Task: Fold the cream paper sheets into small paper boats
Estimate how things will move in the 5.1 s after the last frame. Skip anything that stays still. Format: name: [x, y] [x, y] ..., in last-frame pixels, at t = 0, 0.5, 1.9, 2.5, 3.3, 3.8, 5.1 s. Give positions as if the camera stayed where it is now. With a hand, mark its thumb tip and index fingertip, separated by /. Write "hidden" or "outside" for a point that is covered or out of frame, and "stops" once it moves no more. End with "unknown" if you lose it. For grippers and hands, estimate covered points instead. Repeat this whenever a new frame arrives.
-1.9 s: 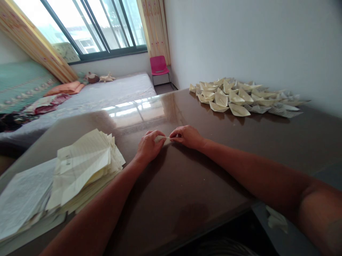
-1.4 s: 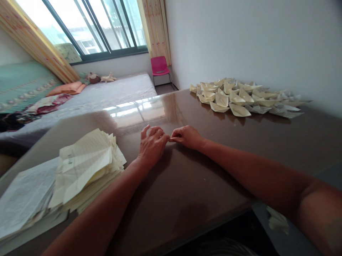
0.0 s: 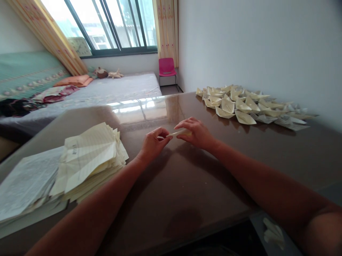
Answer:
folded cream paper sheet: [175, 134] [176, 138] [178, 142] [176, 141] [177, 144] [177, 143] [185, 145]
left hand: [172, 137]/[169, 137] [175, 138]/[175, 140] [175, 143]/[175, 146] [175, 145]/[173, 148] [177, 142]/[172, 144] [175, 142]/[172, 144] [175, 140]/[170, 136]
right hand: [177, 137]/[176, 130] [177, 138]/[177, 138] [176, 147]/[174, 144] [176, 140]/[176, 140] [176, 140]/[174, 140] [178, 139]/[173, 137] [180, 144]/[176, 140]

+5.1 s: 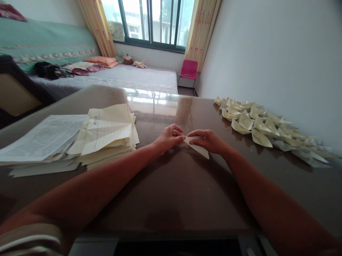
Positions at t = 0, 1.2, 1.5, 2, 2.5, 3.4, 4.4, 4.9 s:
folded cream paper sheet: [196, 146] [200, 149] [198, 144] [187, 138] [188, 132] [184, 132] [187, 126] [187, 124]
left hand: [188, 138]/[183, 134] [188, 142]/[185, 145] [187, 139]/[183, 143] [176, 136]/[174, 140] [179, 133]/[177, 136] [185, 135]/[181, 139] [182, 128]/[177, 125] [182, 126]/[178, 128]
right hand: [191, 143]/[187, 138] [189, 142]/[189, 145] [194, 133]/[192, 136] [194, 138]/[191, 138] [195, 140]/[196, 135] [197, 137]/[192, 137] [197, 128]/[195, 134] [197, 127]/[194, 133]

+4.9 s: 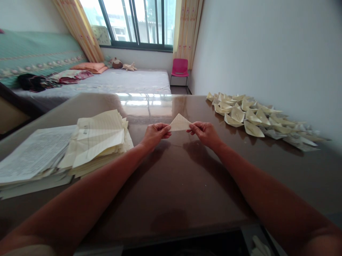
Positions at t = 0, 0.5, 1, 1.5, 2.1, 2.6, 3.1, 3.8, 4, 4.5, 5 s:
folded cream paper sheet: [180, 124] [181, 127] [182, 125] [179, 126] [181, 135] [179, 133] [181, 136] [182, 144] [184, 146] [185, 147] [187, 147]
left hand: [174, 127]/[172, 129] [176, 129]/[170, 135] [176, 128]/[170, 134] [174, 125]/[167, 133] [178, 130]/[171, 140] [183, 138]/[182, 138] [180, 141]/[176, 144] [177, 140]/[176, 137] [175, 143]/[176, 141] [176, 147]/[182, 145] [177, 150]/[183, 152]
right hand: [190, 126]/[188, 131] [190, 125]/[191, 134] [192, 124]/[193, 134] [191, 126]/[190, 134] [184, 142]/[178, 129] [183, 142]/[178, 127] [182, 138]/[180, 131] [182, 139]/[182, 135] [186, 142]/[185, 137] [195, 146]/[191, 144] [199, 147]/[193, 148]

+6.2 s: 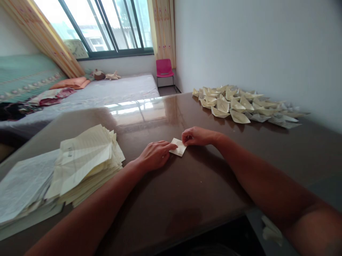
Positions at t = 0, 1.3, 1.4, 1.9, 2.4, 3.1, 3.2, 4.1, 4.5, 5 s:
left hand: [168, 152]/[178, 148] [173, 154]/[178, 151] [173, 154]/[178, 150] [172, 145]/[172, 147] [171, 144]/[172, 139] [171, 152]/[176, 148] [171, 152]/[176, 149] [170, 151]/[175, 149] [172, 150]/[175, 150] [173, 150]/[175, 150]
right hand: [187, 145]/[185, 145] [186, 153]/[181, 148] [186, 154]/[181, 148] [182, 142]/[182, 145] [180, 142]/[180, 140] [183, 143]/[181, 145] [186, 144]/[182, 145] [179, 147]/[172, 144] [180, 145]/[185, 141] [180, 141]/[181, 140]

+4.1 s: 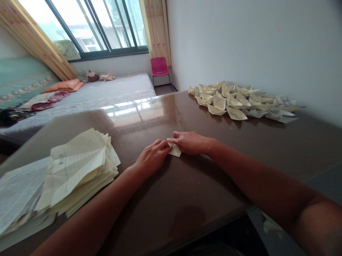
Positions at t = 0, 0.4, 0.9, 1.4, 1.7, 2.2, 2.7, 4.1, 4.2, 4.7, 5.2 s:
folded cream paper sheet: [175, 149] [176, 147] [175, 147] [173, 147] [170, 150] [169, 143] stops
left hand: [167, 152]/[172, 150] [169, 152]/[172, 150] [170, 151]/[172, 151] [169, 148]/[170, 146] [166, 143]/[168, 139] [164, 146]/[166, 143] [165, 145]/[167, 144] [168, 152]/[171, 149] [169, 153]/[171, 149] [163, 153]/[167, 149] [163, 152]/[168, 147]
right hand: [176, 147]/[169, 145] [177, 146]/[182, 141] [177, 141]/[178, 141] [177, 139]/[174, 140] [169, 140]/[169, 136] [175, 142]/[171, 142] [177, 143]/[176, 145] [176, 147]/[174, 149] [176, 149]/[173, 148] [182, 147]/[180, 148] [182, 146]/[182, 148]

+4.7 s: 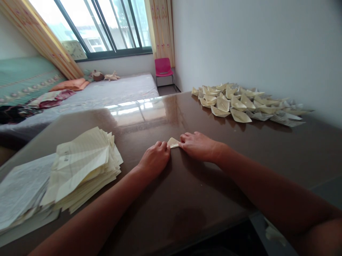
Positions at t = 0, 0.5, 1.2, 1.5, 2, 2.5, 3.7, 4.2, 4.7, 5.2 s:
folded cream paper sheet: [173, 144] [173, 143] [172, 143] [171, 143] [170, 143] [170, 143] [169, 143] [170, 139] [169, 137] [167, 136]
left hand: [165, 154]/[169, 150] [165, 153]/[170, 148] [168, 152]/[172, 148] [168, 152]/[173, 147] [168, 151]/[171, 147] [168, 151]/[170, 149] [163, 144]/[165, 143] [158, 140]/[162, 136] [166, 138]/[165, 132] [167, 140]/[167, 131]
right hand: [184, 149]/[182, 149] [184, 147]/[184, 149] [180, 145]/[179, 146] [174, 144]/[173, 142] [174, 147]/[174, 145] [176, 147]/[174, 146] [178, 144]/[175, 145] [174, 139]/[176, 140] [172, 137]/[175, 132] [171, 137]/[172, 131]

